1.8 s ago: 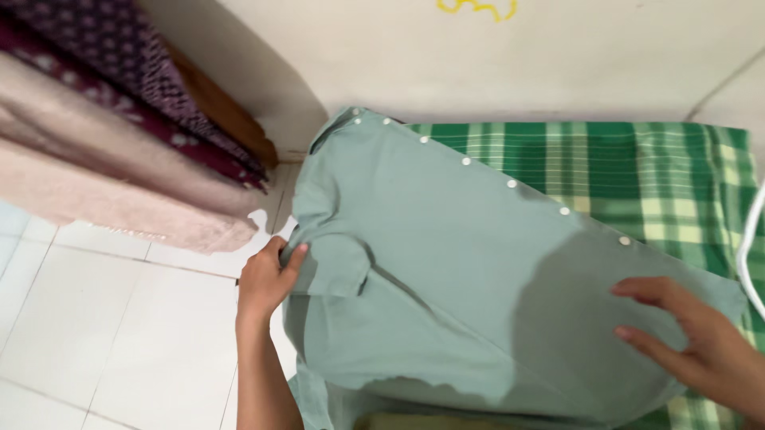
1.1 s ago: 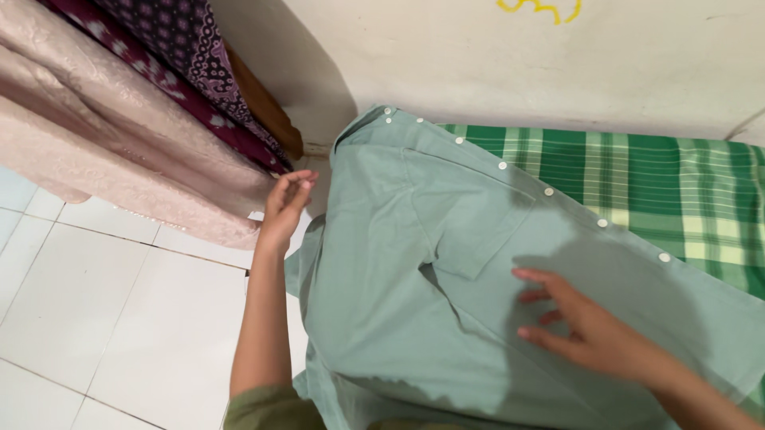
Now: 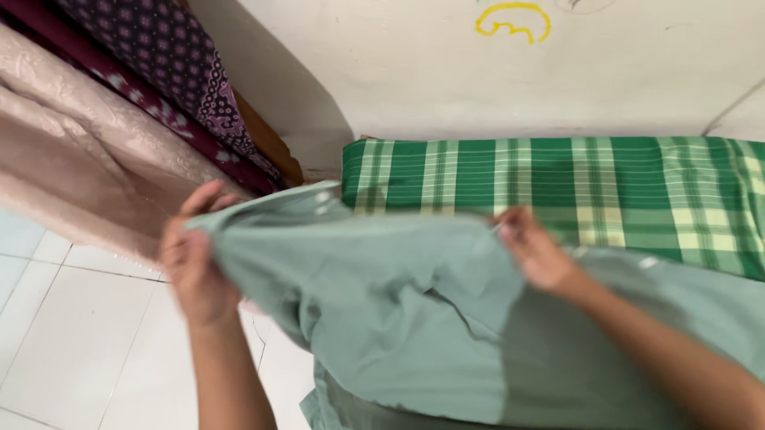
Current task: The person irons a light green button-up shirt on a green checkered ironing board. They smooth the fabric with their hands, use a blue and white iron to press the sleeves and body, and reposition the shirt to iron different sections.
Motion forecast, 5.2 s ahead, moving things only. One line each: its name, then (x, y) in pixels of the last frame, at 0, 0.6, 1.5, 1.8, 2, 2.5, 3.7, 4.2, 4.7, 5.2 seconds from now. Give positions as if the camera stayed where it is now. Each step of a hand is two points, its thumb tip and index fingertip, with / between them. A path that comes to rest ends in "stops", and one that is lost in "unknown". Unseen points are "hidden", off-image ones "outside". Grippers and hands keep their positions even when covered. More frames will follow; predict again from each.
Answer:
light green button-up shirt: (460, 317) (316, 329) (403, 289) (404, 286) (414, 284) (441, 275) (453, 269) (442, 272) (437, 278) (437, 278)
left hand: (199, 240)/(210, 235) (95, 193)/(124, 196) (357, 112)/(360, 122) (355, 107)/(354, 112) (383, 127)/(373, 108) (439, 151)/(415, 136) (549, 342)/(536, 266) (528, 350)/(538, 268) (585, 333)/(583, 272) (578, 328)/(592, 243)
right hand: (501, 229)/(500, 226) (429, 342)/(425, 341) (464, 423)/(446, 373) (476, 400)/(456, 346) (512, 351)/(500, 326) (639, 276)/(669, 251) (600, 365)/(612, 348) (600, 370)/(599, 375) (640, 361)/(650, 372) outside

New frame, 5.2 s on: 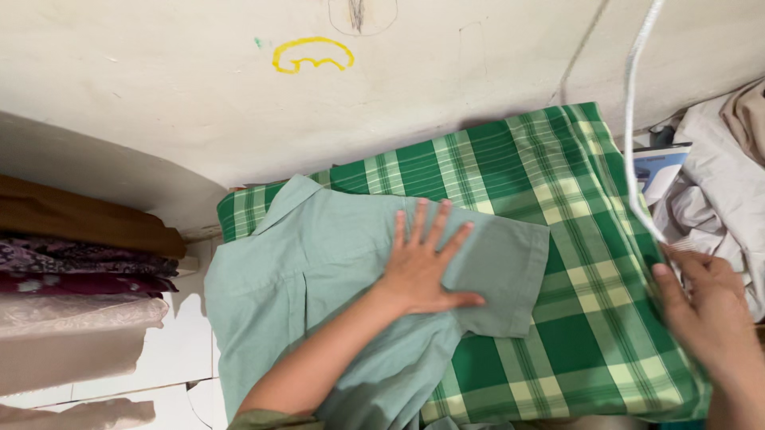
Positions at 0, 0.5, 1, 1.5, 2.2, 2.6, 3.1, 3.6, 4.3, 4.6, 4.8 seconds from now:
blue and white iron: (659, 171) (659, 171) (677, 173) (623, 214) (437, 355) (400, 330) (406, 364) (382, 298) (361, 275) (357, 259) (368, 282)
left hand: (480, 306)/(469, 221) (496, 317)/(496, 241) (428, 293)/(415, 222) (372, 253)/(367, 221) stops
right hand: (659, 272)/(678, 246) (635, 214)/(661, 197) (659, 192)/(674, 174) unknown

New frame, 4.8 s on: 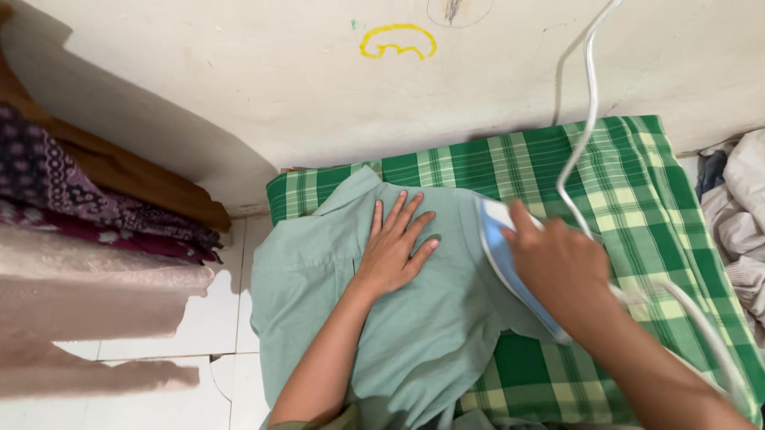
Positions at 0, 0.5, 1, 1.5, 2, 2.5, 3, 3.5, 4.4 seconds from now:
blue and white iron: (534, 263) (574, 268) (603, 258) (593, 324) (574, 341) (582, 366) (571, 368) (518, 247) (544, 298)
left hand: (435, 243)/(431, 215) (434, 244)/(432, 216) (434, 247)/(431, 217) (435, 247)/(430, 218) (495, 377)/(483, 345) (454, 354)/(458, 348) (453, 354)/(455, 345) (449, 344)/(452, 336) (452, 343)/(450, 338)
right hand: (505, 232)/(518, 205) (548, 238)/(561, 207) (581, 228)/(600, 204) (570, 297)/(587, 261) (550, 324)/(560, 281) (550, 365)/(553, 314) (543, 368)/(547, 319) (488, 223)/(502, 197) (522, 279)/(534, 244)

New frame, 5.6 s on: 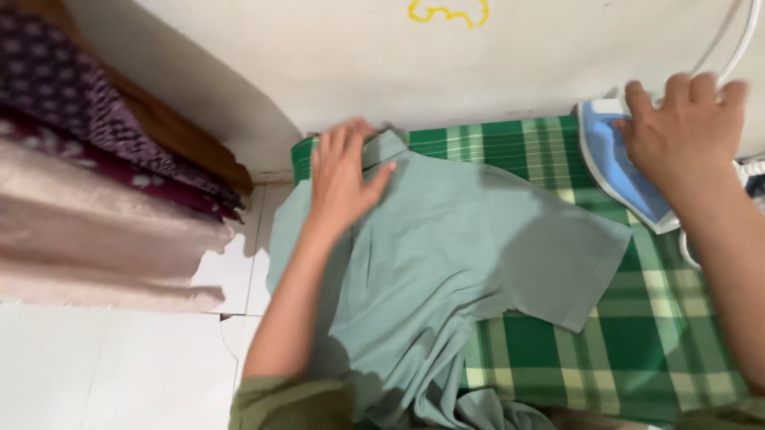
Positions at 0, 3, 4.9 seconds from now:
light green button-up shirt: (418, 269) (439, 224) (345, 193)
blue and white iron: (646, 165) (702, 182) (702, 182)
right hand: (623, 117)/(641, 96) (366, 309)/(356, 248) (633, 310)/(596, 272)

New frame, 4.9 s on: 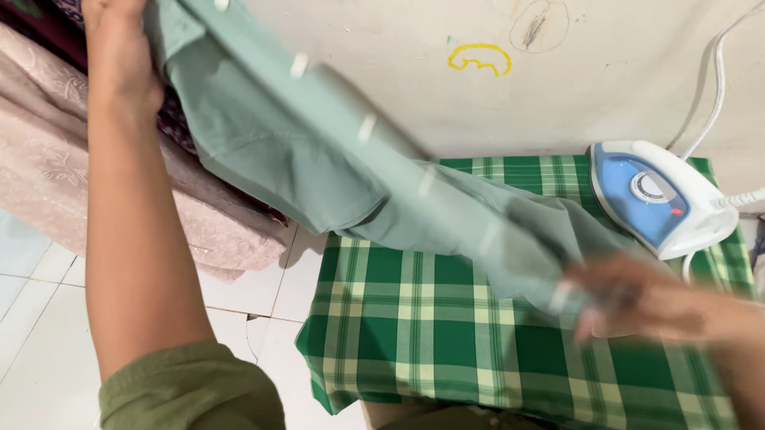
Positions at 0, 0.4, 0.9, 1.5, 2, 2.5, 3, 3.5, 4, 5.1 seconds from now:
light green button-up shirt: (371, 179) (405, 269) (414, 263) (433, 277) (431, 267) (439, 270) (429, 270) (473, 230) (510, 232) (503, 320)
blue and white iron: (655, 197) (655, 197) (654, 211) outside (742, 282) (756, 252) stops
left hand: outside (156, 45)/(180, 111) (241, 59)/(232, 107) (374, 111)/(347, 134) (347, 121)/(322, 146) (282, 112)/(291, 140) (209, 142)/(238, 164) (369, 174)/(319, 155) (437, 360)/(452, 301) (257, 372)/(281, 331)
right hand: (608, 317)/(578, 281) (545, 254)/(536, 220) (631, 180)/(654, 144) outside (708, 300)/(730, 281) (737, 149)/(763, 136) (462, 180)/(473, 151) (711, 120)/(723, 124) (623, 294)/(630, 253) (720, 317)/(718, 289)

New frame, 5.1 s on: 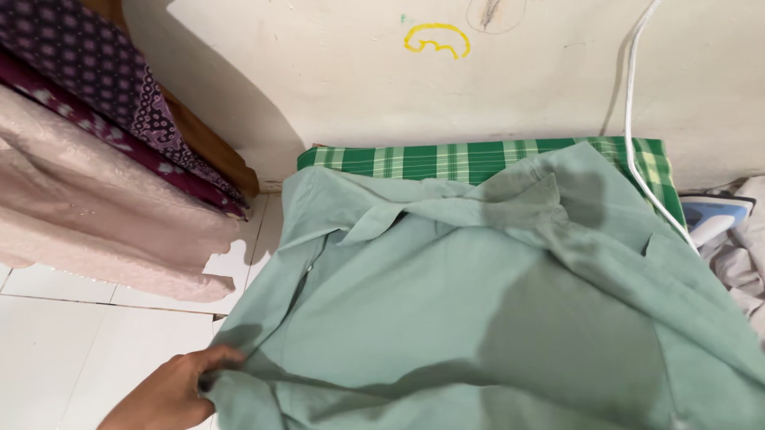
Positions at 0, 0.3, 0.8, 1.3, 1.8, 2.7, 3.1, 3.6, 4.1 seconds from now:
light green button-up shirt: (478, 305) (481, 299) (479, 304) (488, 340) (484, 330) (482, 292) (479, 286) stops
left hand: (220, 400)/(244, 350) (270, 343)/(258, 279) (274, 329)/(266, 308) (277, 323)/(258, 290) (411, 333)/(381, 278) (385, 203)/(382, 184) (415, 220)/(408, 193) (372, 184)/(381, 161) (368, 173)/(374, 163)
right hand: (683, 287)/(682, 260) (682, 293)/(682, 266) (690, 314)/(693, 288) (699, 329)/(705, 299) (569, 290)/(572, 276) (531, 187)/(540, 167) (521, 204)/(534, 173) (517, 208)/(529, 178) (516, 207)/(526, 180)

